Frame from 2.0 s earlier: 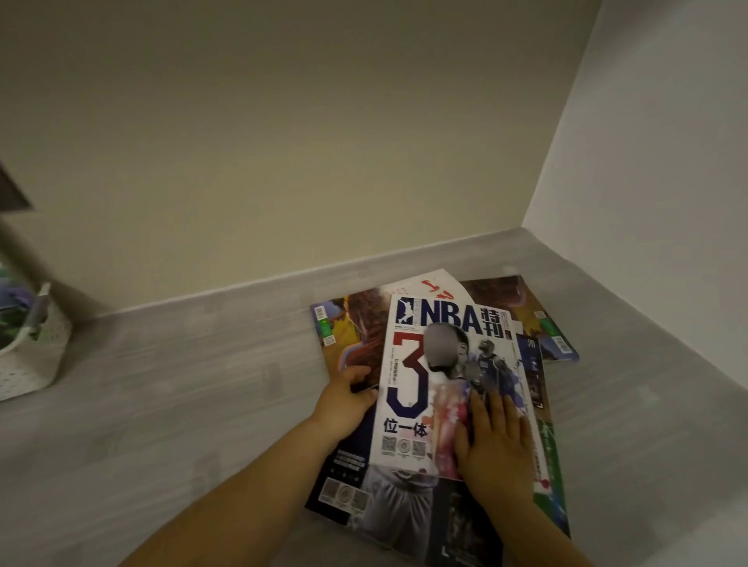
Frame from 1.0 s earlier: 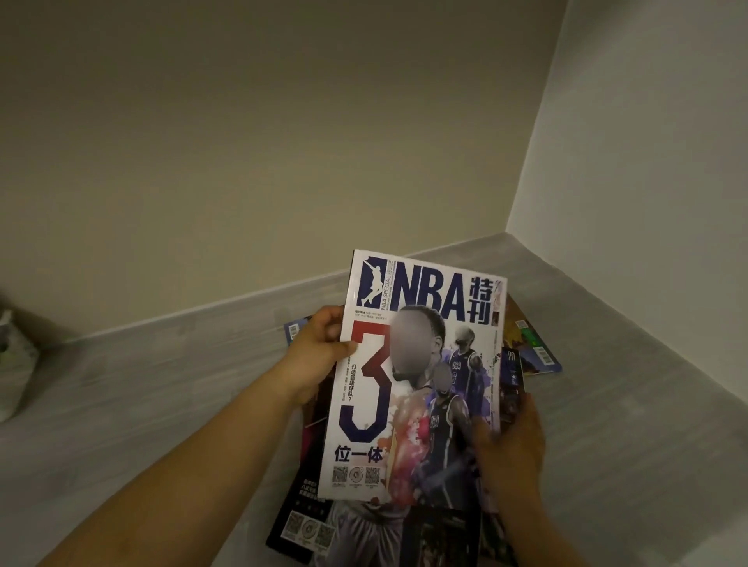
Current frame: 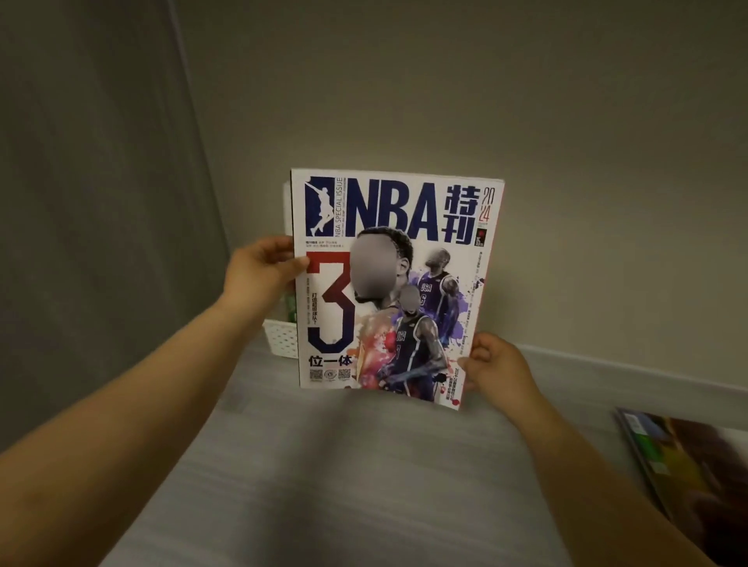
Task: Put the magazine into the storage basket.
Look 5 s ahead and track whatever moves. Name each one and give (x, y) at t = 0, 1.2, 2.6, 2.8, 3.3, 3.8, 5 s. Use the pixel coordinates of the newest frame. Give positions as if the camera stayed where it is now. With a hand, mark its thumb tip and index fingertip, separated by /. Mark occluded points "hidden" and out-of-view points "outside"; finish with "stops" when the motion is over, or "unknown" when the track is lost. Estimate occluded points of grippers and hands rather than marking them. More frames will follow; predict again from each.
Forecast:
white NBA magazine with a large 3: (392, 286) (336, 267) (341, 263) stops
white magazine with autumn forest cover: (695, 479) (695, 479) (695, 479) (695, 479) (695, 479) (649, 470) (646, 495)
left hand: (306, 255)/(310, 239) (273, 249)/(273, 243) (297, 272)/(307, 262) (359, 313)/(371, 306) (638, 542)/(653, 543) (692, 507)/(687, 488) (643, 447)/(657, 454)
right hand: (458, 362)/(451, 354) (382, 293)/(381, 289) (403, 313)/(416, 287) (477, 366)/(477, 341) outside outside outside

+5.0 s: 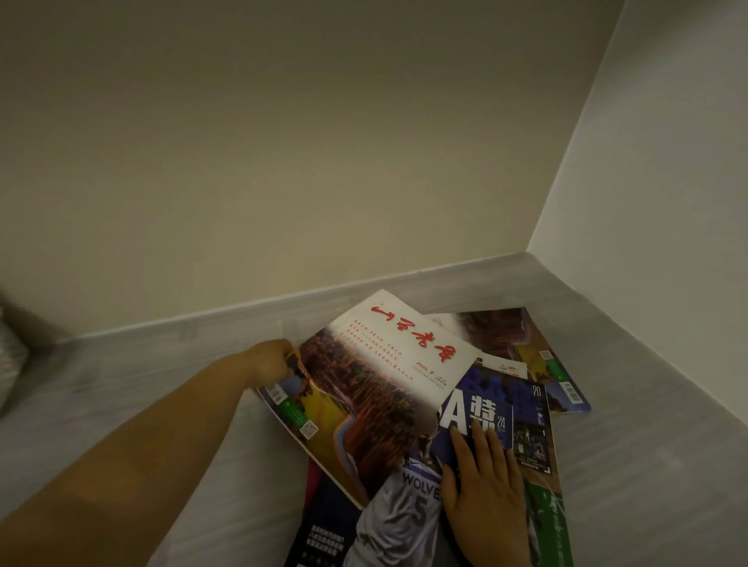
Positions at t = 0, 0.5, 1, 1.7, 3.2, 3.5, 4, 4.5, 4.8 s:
white magazine with autumn forest cover: (368, 388) (324, 352) (207, 371) outside outside outside stops
purple NBA magazine with Wolves player: (409, 497) (409, 497) (409, 497) (409, 497) (409, 497) (409, 497) (409, 497) (410, 522) (421, 533)
left hand: (287, 371)/(289, 374) (203, 375)/(210, 371) outside outside outside outside (119, 532)/(143, 518) (319, 513)/(309, 486) (329, 492)/(334, 486)
right hand: (445, 462)/(450, 412) (426, 436)/(448, 402) (249, 352)/(243, 336) outside outside outside (366, 456)/(372, 429) (451, 478)/(469, 433) (453, 480)/(471, 435)

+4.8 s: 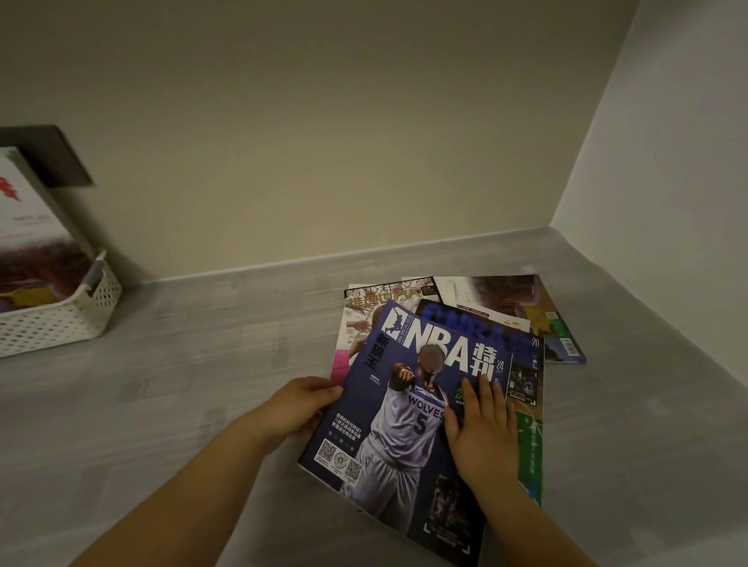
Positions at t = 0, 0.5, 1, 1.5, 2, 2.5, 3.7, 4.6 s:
purple NBA magazine with Wolves player: (409, 421) (422, 415) (359, 377) (74, 336) outside outside (40, 244) (71, 243)
left hand: (341, 390)/(346, 391) (356, 417)/(375, 400) (281, 391)/(299, 374) outside outside outside outside outside
right hand: (445, 400)/(466, 369) (455, 408)/(479, 377) (447, 354)/(441, 339) (174, 311)/(163, 295) outside outside (19, 227)/(37, 199) (53, 216)/(66, 219)

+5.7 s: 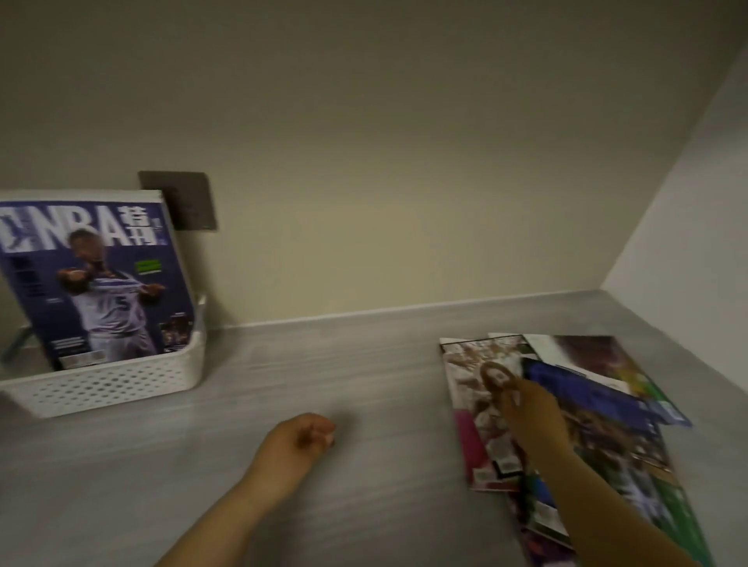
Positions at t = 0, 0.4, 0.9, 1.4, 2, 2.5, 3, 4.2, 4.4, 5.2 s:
NBA magazine with green court cover: (608, 462) (608, 462) (609, 464) (609, 466) (476, 420) (236, 394) (133, 298) (141, 290) (145, 290) (130, 296)
left hand: (321, 433)/(330, 429) (497, 458)/(491, 444) (532, 471)/(533, 477) (561, 478)/(557, 452) (419, 453)/(435, 415) (93, 470)/(109, 418) outside (11, 303)/(3, 276) (32, 294)/(36, 270) (136, 427)/(154, 418)
right hand: (504, 395)/(497, 388) (598, 454)/(609, 430) (599, 454)/(610, 429) (600, 454)/(607, 430) (525, 417)/(533, 397) (306, 386)/(294, 387) (169, 285)/(164, 260) (158, 285)/(184, 248) (154, 295)/(157, 257) (279, 338)/(283, 318)

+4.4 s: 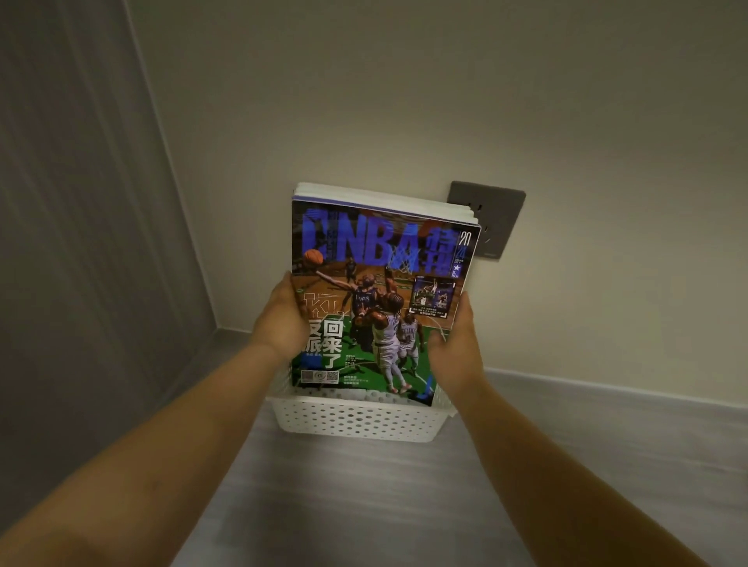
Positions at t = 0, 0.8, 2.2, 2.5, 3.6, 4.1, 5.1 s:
NBA magazine with green court cover: (376, 304) (440, 300) stops
small magazine with girl and chains cover: outside outside outside outside (477, 367) (363, 284) (363, 312)
left hand: (313, 302)/(317, 275) (435, 520)/(464, 520) outside outside (396, 460)/(402, 420) (289, 305)/(290, 303) (316, 335)/(285, 286)
right hand: (427, 330)/(437, 285) (614, 447)/(606, 411) outside outside (571, 424)/(547, 409) (429, 316)/(427, 317) (414, 352)/(420, 316)

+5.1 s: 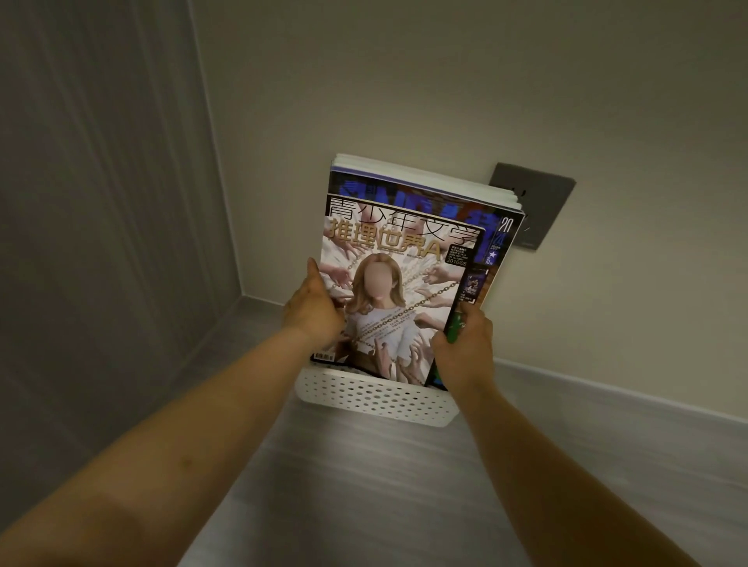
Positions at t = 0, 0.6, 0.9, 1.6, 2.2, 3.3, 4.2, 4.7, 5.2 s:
small magazine with girl and chains cover: (388, 292) (362, 288) (362, 288) (362, 288) (362, 288) (362, 288) (362, 288) hidden hidden
white and pink magazine: outside outside outside outside outside outside (400, 245) (404, 293) (404, 286)
left hand: (342, 310)/(314, 258) (422, 423)/(419, 392) outside outside outside outside (310, 228)/(314, 228) (320, 274)/(322, 270) (338, 280)/(334, 260)
right hand: (439, 336)/(448, 300) (573, 421)/(566, 393) outside outside outside outside (450, 326)/(444, 320) (464, 337)/(456, 319) (446, 329)/(466, 291)

